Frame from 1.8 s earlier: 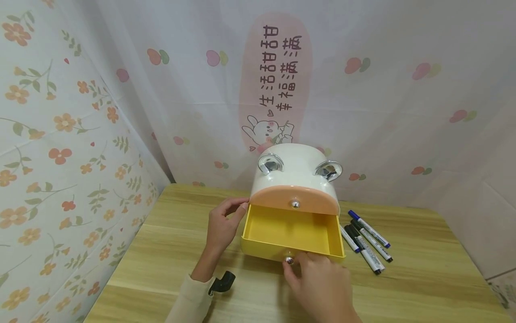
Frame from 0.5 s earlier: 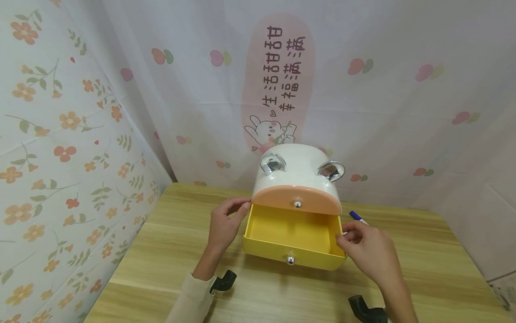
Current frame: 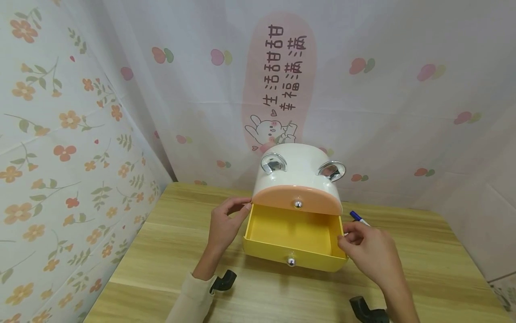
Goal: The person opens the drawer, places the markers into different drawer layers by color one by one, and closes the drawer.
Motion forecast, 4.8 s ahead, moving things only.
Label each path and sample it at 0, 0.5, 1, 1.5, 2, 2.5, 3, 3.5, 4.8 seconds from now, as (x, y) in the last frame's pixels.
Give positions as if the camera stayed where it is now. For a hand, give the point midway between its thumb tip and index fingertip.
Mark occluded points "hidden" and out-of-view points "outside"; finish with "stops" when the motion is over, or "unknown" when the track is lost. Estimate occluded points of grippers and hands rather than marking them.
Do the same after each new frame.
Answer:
right hand: (344, 236) (345, 234) (367, 225) (380, 223) (391, 230) (393, 236) stops

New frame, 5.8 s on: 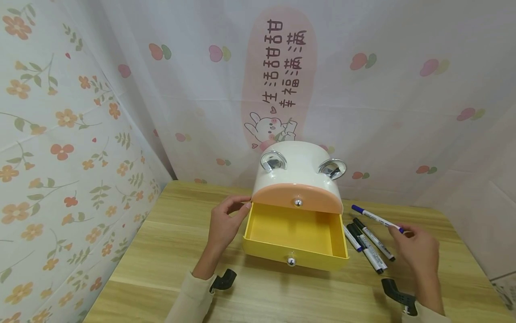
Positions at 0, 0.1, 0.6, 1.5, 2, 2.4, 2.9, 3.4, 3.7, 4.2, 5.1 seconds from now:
white marker with blue cap: (377, 218) (378, 217) (382, 212) (390, 211) (392, 213) (395, 217) (376, 221) (346, 221) (337, 222) (327, 224) (318, 228)
right hand: (399, 228) (400, 227) (406, 222) (418, 220) (424, 224) (427, 229) (405, 231) (372, 230) (359, 229) (348, 228) (337, 232)

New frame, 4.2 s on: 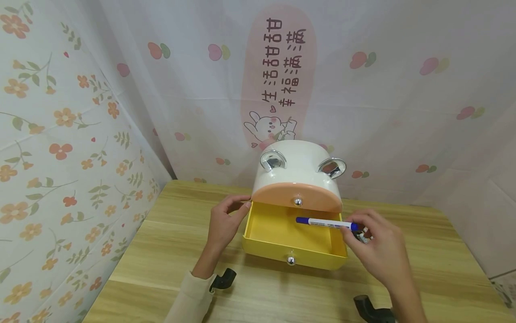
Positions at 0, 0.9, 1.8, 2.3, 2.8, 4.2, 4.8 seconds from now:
white marker with blue cap: (327, 223) (317, 227) (309, 230) (309, 230) (308, 230) (303, 236) (303, 236)
right hand: (347, 228) (337, 231) (331, 237) (330, 237) (330, 237) (338, 232) (361, 226)

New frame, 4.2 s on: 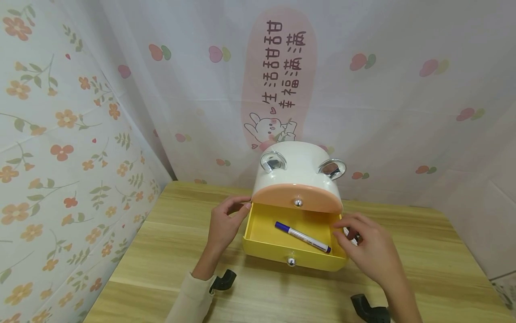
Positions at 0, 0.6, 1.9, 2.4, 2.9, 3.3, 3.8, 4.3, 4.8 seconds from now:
white marker with blue cap: hidden (350, 238) (350, 238) (349, 237) (349, 237) (349, 237) (350, 233) (354, 228) (363, 224)
right hand: (337, 233) (361, 227) (356, 238) (355, 242) (354, 244) (354, 244) (358, 240) (368, 235) (374, 230)

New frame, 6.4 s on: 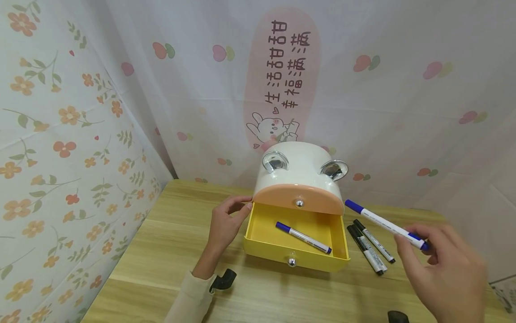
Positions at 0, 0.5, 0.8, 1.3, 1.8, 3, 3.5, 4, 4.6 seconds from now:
white marker with blue cap: (386, 224) (357, 232) (338, 232) (323, 232) (318, 232) (311, 231) (310, 232) (313, 225) (313, 225)
right hand: (405, 236) (371, 240) (351, 237) (336, 236) stops

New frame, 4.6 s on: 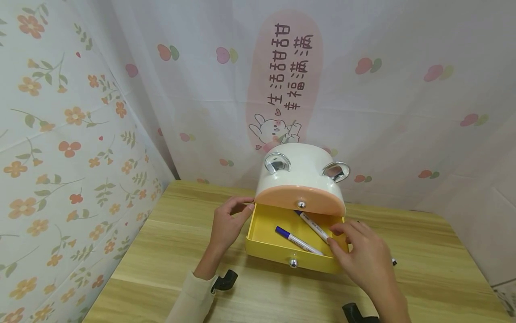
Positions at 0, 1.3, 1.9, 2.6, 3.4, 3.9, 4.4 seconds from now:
yellow drawer: (298, 238) (298, 238) (297, 238) (297, 238) (298, 228) (297, 224) (298, 222)
right hand: (334, 238) (299, 272) (293, 271) (294, 267) (295, 250) (298, 243) (301, 239)

